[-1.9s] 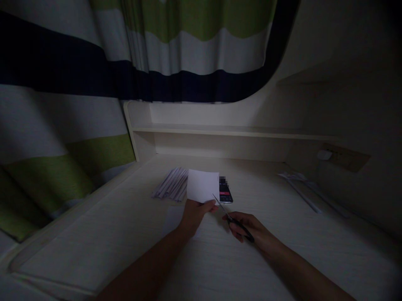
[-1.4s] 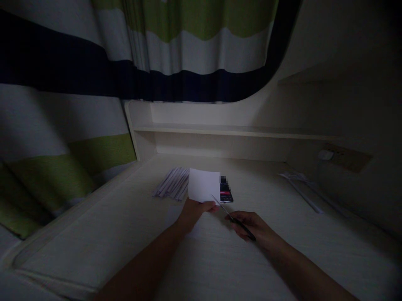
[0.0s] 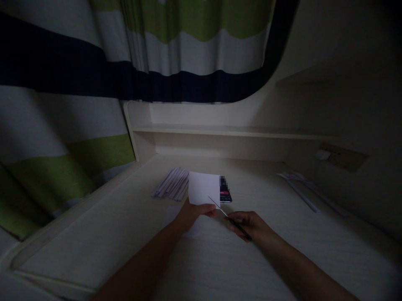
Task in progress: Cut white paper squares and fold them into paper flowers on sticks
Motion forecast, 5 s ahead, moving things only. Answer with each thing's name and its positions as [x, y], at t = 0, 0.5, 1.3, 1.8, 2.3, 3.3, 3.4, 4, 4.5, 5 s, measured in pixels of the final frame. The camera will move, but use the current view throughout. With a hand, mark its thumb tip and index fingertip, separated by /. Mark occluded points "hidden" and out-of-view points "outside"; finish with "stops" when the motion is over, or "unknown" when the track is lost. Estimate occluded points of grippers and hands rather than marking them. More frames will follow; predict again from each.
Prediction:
white paper square: [204, 189] [206, 187] [208, 188] [205, 190] [224, 214] [205, 181] [206, 182] [210, 184] stops
black-handled scissors: [230, 219] [231, 218] [231, 218] [239, 207] [247, 206] [232, 222] stops
left hand: [216, 206]/[214, 203] [209, 196]/[209, 194] [211, 196]/[212, 195] [203, 195]/[202, 193] [216, 210]/[220, 209] [211, 195]/[214, 201] [211, 195]/[215, 202] [215, 198]/[219, 206] stops
right hand: [228, 227]/[224, 221] [227, 225]/[224, 220] [227, 225]/[224, 218] [235, 213]/[233, 207] [239, 214]/[240, 205] [224, 228]/[223, 223] [224, 228]/[222, 224] [223, 226]/[224, 226] stops

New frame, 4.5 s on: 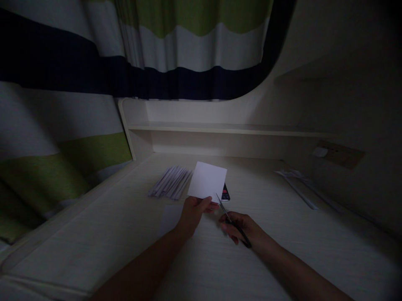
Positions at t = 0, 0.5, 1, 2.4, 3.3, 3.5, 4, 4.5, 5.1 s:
white paper square: [208, 181] [208, 182] [210, 183] [213, 185] [207, 183] [228, 205] [229, 199] [206, 184] [206, 183]
black-handled scissors: [232, 222] [232, 221] [231, 220] [232, 218] [237, 214] [258, 195] [259, 198] [238, 208] [232, 222]
left hand: [213, 197]/[217, 204] [213, 197]/[218, 204] [214, 198]/[219, 206] [218, 202]/[223, 209] [206, 196]/[208, 200] [215, 213]/[218, 215] [218, 204]/[222, 203] [213, 198]/[216, 206] [216, 200]/[216, 203]
right hand: [220, 225]/[221, 225] [222, 224]/[223, 227] [221, 225]/[222, 223] [222, 222]/[226, 225] [228, 216]/[228, 212] [248, 194]/[242, 195] [244, 201]/[247, 193] [231, 211]/[227, 208] [221, 227]/[221, 223]

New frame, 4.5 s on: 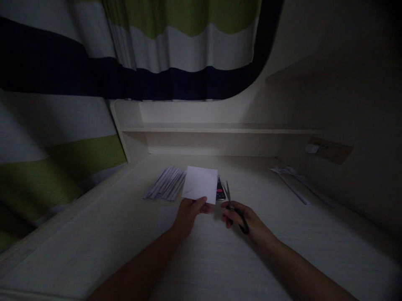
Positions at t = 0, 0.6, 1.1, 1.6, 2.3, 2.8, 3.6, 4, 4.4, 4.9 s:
black-handled scissors: [232, 207] [226, 221] stops
left hand: [207, 198]/[211, 206] [210, 200]/[211, 203] [211, 202]/[211, 203] [211, 202]/[211, 202] [212, 203]/[211, 200] [211, 203]/[211, 202] [213, 205]/[213, 206] stops
right hand: [225, 210]/[222, 207] [216, 227]/[216, 222] [215, 226]/[215, 223] [216, 227]/[215, 223] [216, 227]/[216, 223] [216, 226]/[216, 224] [216, 225]/[217, 222] [216, 225]/[218, 222] stops

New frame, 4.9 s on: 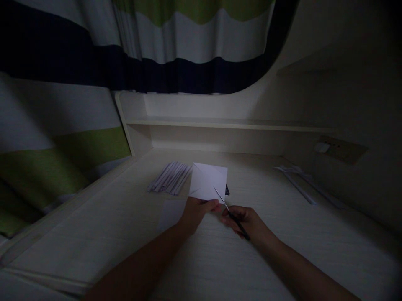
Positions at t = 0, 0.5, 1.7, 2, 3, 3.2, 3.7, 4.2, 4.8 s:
white paper square: [209, 182] [209, 183] [226, 208] [231, 191] [206, 177] stops
black-handled scissors: [231, 215] [231, 215] [249, 199] [260, 193] [232, 217] stops
left hand: [219, 201]/[219, 201] [219, 201]/[219, 201] [221, 213]/[221, 213] [215, 196]/[219, 195] [216, 195]/[218, 204] stops
right hand: [221, 218]/[224, 220] [222, 219]/[227, 222] [239, 206]/[239, 196] [244, 197]/[246, 188] [221, 222]/[221, 217] [221, 222]/[222, 218] [220, 222]/[222, 219] stops

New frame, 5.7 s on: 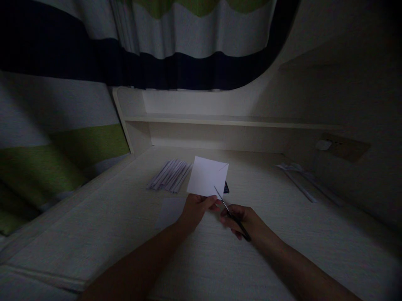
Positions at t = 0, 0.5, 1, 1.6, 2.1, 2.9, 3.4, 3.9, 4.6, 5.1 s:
white paper square: [209, 176] [208, 179] [207, 181] [204, 184] [204, 184] [205, 185] [190, 179] [178, 174] [181, 175] [193, 182]
black-handled scissors: [231, 215] [231, 214] [233, 217] [232, 217] [232, 217] [233, 218] [229, 212] [217, 221] [218, 225] [221, 227]
left hand: [217, 197]/[219, 201] [218, 197]/[221, 198] [196, 183]/[205, 192] [204, 189]/[204, 184] stops
right hand: [220, 219]/[223, 219] [221, 218]/[227, 222] [222, 220]/[230, 224] [221, 220]/[227, 225] [222, 220]/[228, 224] [222, 223]/[228, 226] [224, 218]/[223, 211] [221, 228]/[220, 232] [219, 230]/[219, 234] [224, 217]/[220, 221]

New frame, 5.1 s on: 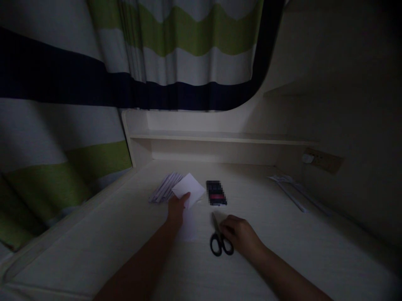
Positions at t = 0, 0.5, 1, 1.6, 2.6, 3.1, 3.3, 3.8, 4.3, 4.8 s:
white paper square: [194, 195] [209, 203] [218, 216] [218, 217] [220, 219] [224, 224] [224, 225] [225, 221] stops
right hand: [223, 227]/[220, 232] [235, 209]/[230, 211] [235, 210]/[234, 211] [232, 221]/[225, 215] [231, 222]/[227, 220] [224, 220]/[220, 217] [225, 224]/[220, 220] [226, 220]/[223, 220] [225, 220]/[224, 222] [226, 217]/[226, 222]

